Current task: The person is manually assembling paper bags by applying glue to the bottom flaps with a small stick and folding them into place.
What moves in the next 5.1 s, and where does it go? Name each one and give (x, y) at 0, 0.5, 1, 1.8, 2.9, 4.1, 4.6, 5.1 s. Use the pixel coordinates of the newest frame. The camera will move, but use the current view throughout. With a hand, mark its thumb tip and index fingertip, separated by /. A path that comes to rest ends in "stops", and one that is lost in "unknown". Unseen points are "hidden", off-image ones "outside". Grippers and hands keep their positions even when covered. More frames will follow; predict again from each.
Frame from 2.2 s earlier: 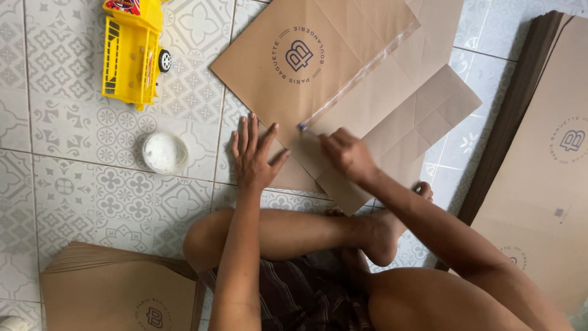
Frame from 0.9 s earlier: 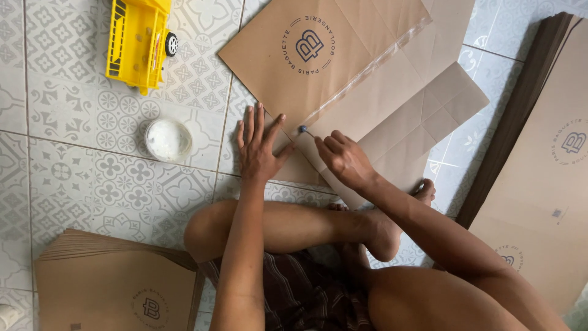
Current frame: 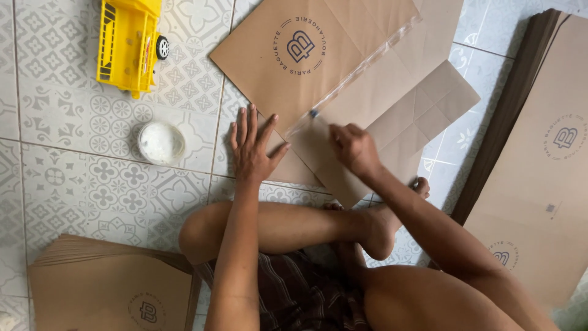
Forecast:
small blue-tipped glue stick: (323, 120) (319, 125) (316, 126) (332, 107) (384, 62) (431, 24) (371, 77) (314, 124)
right hand: (333, 134)/(331, 131) (328, 138)/(327, 136) (327, 136)/(323, 134) (341, 120)/(340, 115) (400, 71)/(395, 68) (441, 32)/(440, 30) (381, 87)/(380, 85) (325, 132)/(325, 132)

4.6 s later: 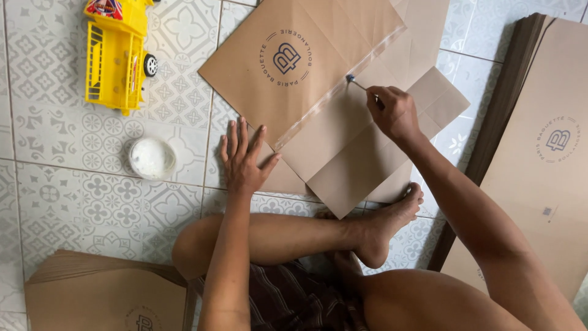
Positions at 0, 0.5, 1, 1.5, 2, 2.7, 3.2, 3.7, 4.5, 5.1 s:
small blue-tipped glue stick: (360, 85) (309, 131) (285, 156) (285, 154) (280, 157) (298, 143) (303, 136) (310, 128) (401, 49) (410, 38)
right hand: (370, 94)/(369, 93) (316, 141)/(316, 141) (289, 164)/(290, 163) (289, 164)/(290, 162) (286, 165)/(282, 163) (308, 153)/(305, 150) (313, 146)/(311, 146) (322, 140)/(320, 138) (413, 55)/(411, 59) (422, 45)/(418, 48)

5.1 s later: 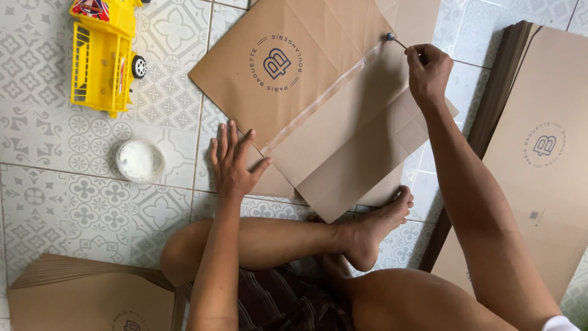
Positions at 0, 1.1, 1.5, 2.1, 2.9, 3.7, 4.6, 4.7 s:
brown paper bag with logo: (322, 97) (320, 99) (317, 100) (311, 104) (299, 102) (307, 91) stops
small blue-tipped glue stick: (400, 43) (366, 73) (344, 92) (305, 126) (246, 153) (131, 171) stops
left hand: (273, 159)/(252, 129) (273, 160)/(252, 132) (270, 161)/(249, 133) (266, 164)/(245, 134) (260, 164)/(234, 136) (262, 155)/(224, 110) (264, 155)/(223, 101) (263, 156)/(223, 101)
right hand: (411, 50)/(407, 54) (377, 82)/(375, 85) (356, 100)/(354, 102) (316, 132)/(315, 134) (261, 161)/(260, 157) (274, 154)/(271, 146) (290, 140)/(295, 115) (281, 152)/(279, 127)

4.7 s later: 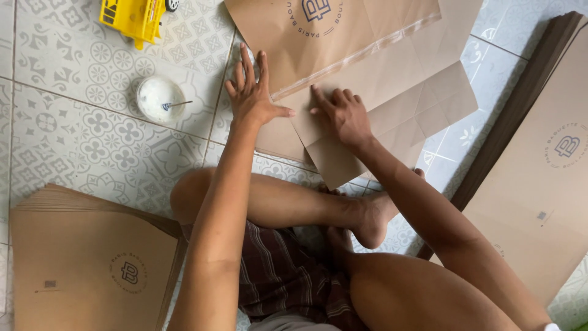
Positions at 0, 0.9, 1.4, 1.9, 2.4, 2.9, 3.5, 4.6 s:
brown paper bag with logo: (350, 54) (343, 49) (350, 52) (343, 35) (332, 43) (332, 47) (330, 43) (326, 34)
left hand: (292, 116)/(260, 52) (304, 166)/(312, 132) (259, 134)/(278, 118) (245, 113)/(248, 108) (246, 106)/(230, 89) (248, 111)/(237, 91) (245, 111)/(235, 92) (246, 71)/(236, 60)
right hand: (312, 111)/(315, 85) (450, 77)/(471, 67) (435, 133)/(456, 95) (417, 142)/(417, 117) (401, 118)/(420, 105) (296, 140)/(290, 114) (282, 144)/(271, 115) (405, 75)/(414, 67)

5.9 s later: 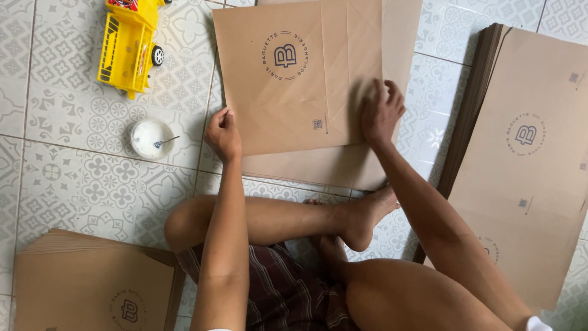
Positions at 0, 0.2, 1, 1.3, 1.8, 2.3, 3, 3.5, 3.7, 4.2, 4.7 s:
left hand: (231, 113)/(228, 108) (230, 113)/(228, 110) (296, 133)/(286, 109) (277, 134)/(268, 111) (271, 134)/(255, 112) (252, 129)/(233, 111) (236, 128)/(226, 112) (312, 139)/(304, 110) (306, 145)/(297, 118) (268, 140)/(251, 116) (241, 133)/(228, 115)
right hand: (365, 98)/(375, 78) (304, 122)/(300, 104) (293, 126)/(286, 108) (295, 127)/(287, 108) (318, 128)/(317, 103) (354, 124)/(362, 97) (364, 125)/(386, 98) (301, 149)/(306, 115) (317, 148)/(324, 113) (344, 136)/(358, 105) (369, 127)/(386, 100)

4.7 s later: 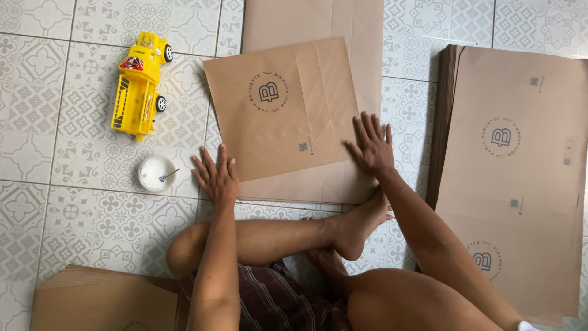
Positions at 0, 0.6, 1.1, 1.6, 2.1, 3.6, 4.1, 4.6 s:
brown paper bag with logo: (284, 109) (284, 106) (285, 103) (306, 93) (296, 109) (313, 96) (317, 95) (263, 122)
left hand: (233, 160)/(221, 146) (223, 158)/(210, 149) (229, 158)/(219, 148) (228, 154)/(217, 146) (275, 161)/(274, 152) (294, 59)/(285, 43) (271, 112)/(252, 104) (224, 168)/(206, 156)
right hand: (345, 141)/(356, 117) (355, 132)/(369, 115) (357, 117)/(363, 114) (361, 136)/(364, 138) (312, 178)/(304, 166) (321, 183)/(315, 170) (376, 124)/(387, 111) (326, 136)/(328, 127)

